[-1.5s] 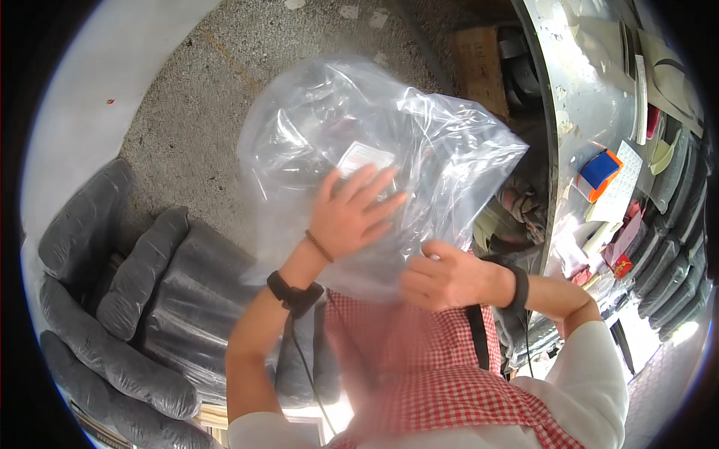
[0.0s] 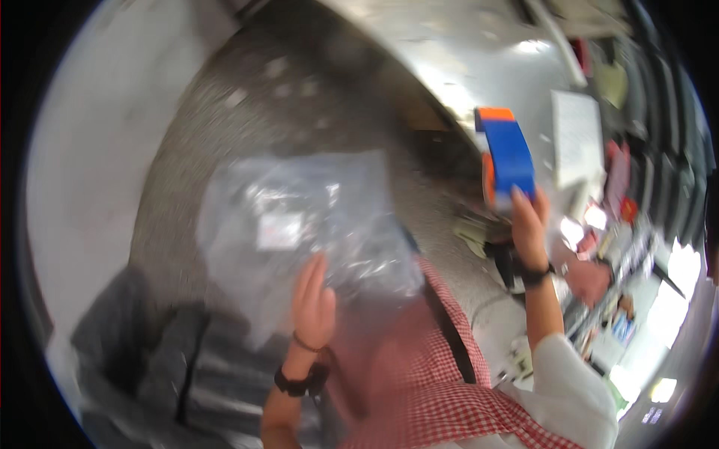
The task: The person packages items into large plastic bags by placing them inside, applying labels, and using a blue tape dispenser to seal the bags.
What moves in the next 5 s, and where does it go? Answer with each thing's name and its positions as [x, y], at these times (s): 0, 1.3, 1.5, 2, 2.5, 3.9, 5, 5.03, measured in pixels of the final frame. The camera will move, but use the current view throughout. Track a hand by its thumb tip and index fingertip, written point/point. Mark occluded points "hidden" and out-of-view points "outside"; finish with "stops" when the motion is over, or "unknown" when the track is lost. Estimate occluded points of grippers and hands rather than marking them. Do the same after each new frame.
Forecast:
large clear plastic bag of goods: [306, 238] [294, 241] [292, 258] [343, 243] [356, 244] [350, 248] [395, 356] [392, 357]
blue and orange tape dispenser: [506, 157] [289, 262] [291, 255] [412, 334] [434, 305] [548, 141] stops
left hand: [334, 291]/[323, 258] [224, 170]/[231, 171] [323, 313]/[314, 315] [332, 242]/[342, 225] [320, 236]/[333, 219] [285, 329]/[287, 313] [361, 368]/[329, 352] [370, 371]/[337, 354]
right hand: [515, 190]/[504, 181] [326, 284]/[327, 276] [315, 261]/[316, 259] [423, 346]/[417, 324] [425, 301]/[431, 299] [444, 160]/[434, 156] [430, 342]/[415, 324] [424, 355]/[402, 341]

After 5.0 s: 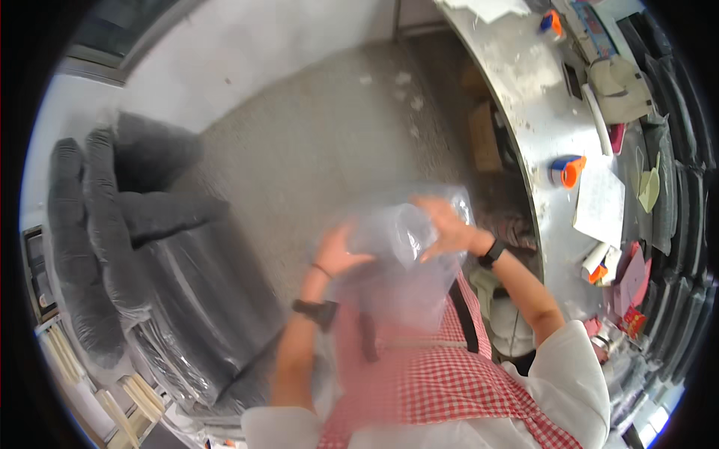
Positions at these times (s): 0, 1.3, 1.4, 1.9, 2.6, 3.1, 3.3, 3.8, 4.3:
large clear plastic bag of goods: [395, 241] [381, 217] [376, 221] [393, 230] [378, 215] [391, 242] [389, 236] [394, 239] [398, 241]
left hand: [363, 260]/[350, 221] [394, 273]/[397, 258] [392, 277]/[398, 269] [349, 177]/[333, 145] [353, 226]/[348, 214] [378, 280]/[374, 268] [381, 270]/[380, 260] [410, 293]/[411, 288] [400, 316]/[404, 302]
right hand: [423, 257]/[419, 205] [418, 287]/[397, 267] [420, 297]/[398, 280] [417, 258]/[407, 252] [391, 200]/[387, 171] [431, 263]/[432, 249] [413, 268]/[409, 256] [448, 282]/[443, 277] [437, 294]/[434, 293]

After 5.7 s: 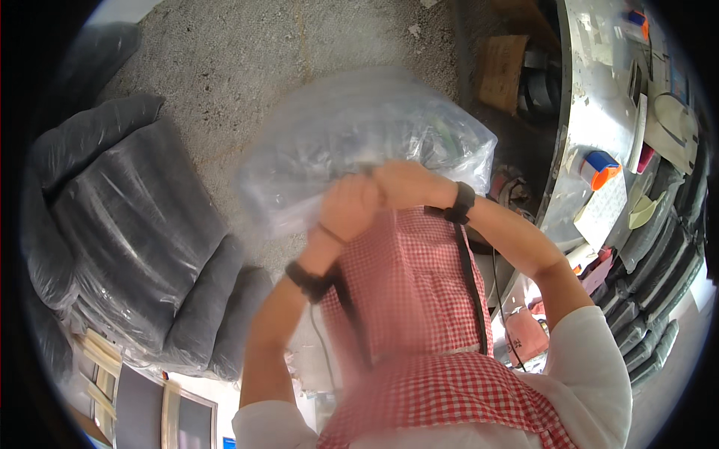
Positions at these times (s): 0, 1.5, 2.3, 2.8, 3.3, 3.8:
large clear plastic bag of goods: [365, 146] [385, 140] [338, 98] [345, 114] [334, 117] [326, 96]
blue and orange tape dispenser: [599, 168] [568, 177] [447, 240] [417, 196] [329, 89] [356, 174]
left hand: [375, 192]/[365, 182] [404, 180]/[381, 181] [387, 65]/[362, 83] [357, 133]/[341, 117] [320, 129]/[311, 122] [308, 95]/[299, 95]
right hand: [381, 200]/[382, 190] [595, 189]/[582, 177] [451, 272]/[455, 259] [426, 195]/[416, 192] [330, 81]/[340, 87] [360, 173]/[370, 174]

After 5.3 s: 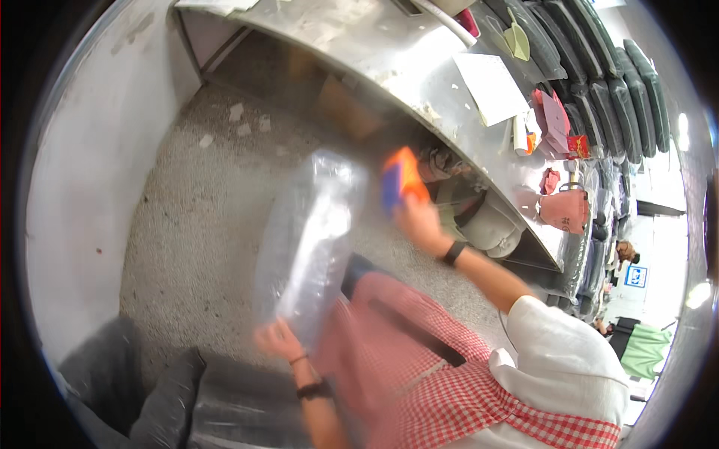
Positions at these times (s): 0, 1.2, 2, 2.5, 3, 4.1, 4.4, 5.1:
large clear plastic bag of goods: [311, 247] [287, 86] hidden hidden hidden hidden hidden hidden
blue and orange tape dispenser: [401, 182] [450, 70] stops
left hand: [278, 318]/[276, 328] [125, 39]/[125, 48] unknown
right hand: [397, 209]/[403, 200] [426, 91]/[405, 91] unknown

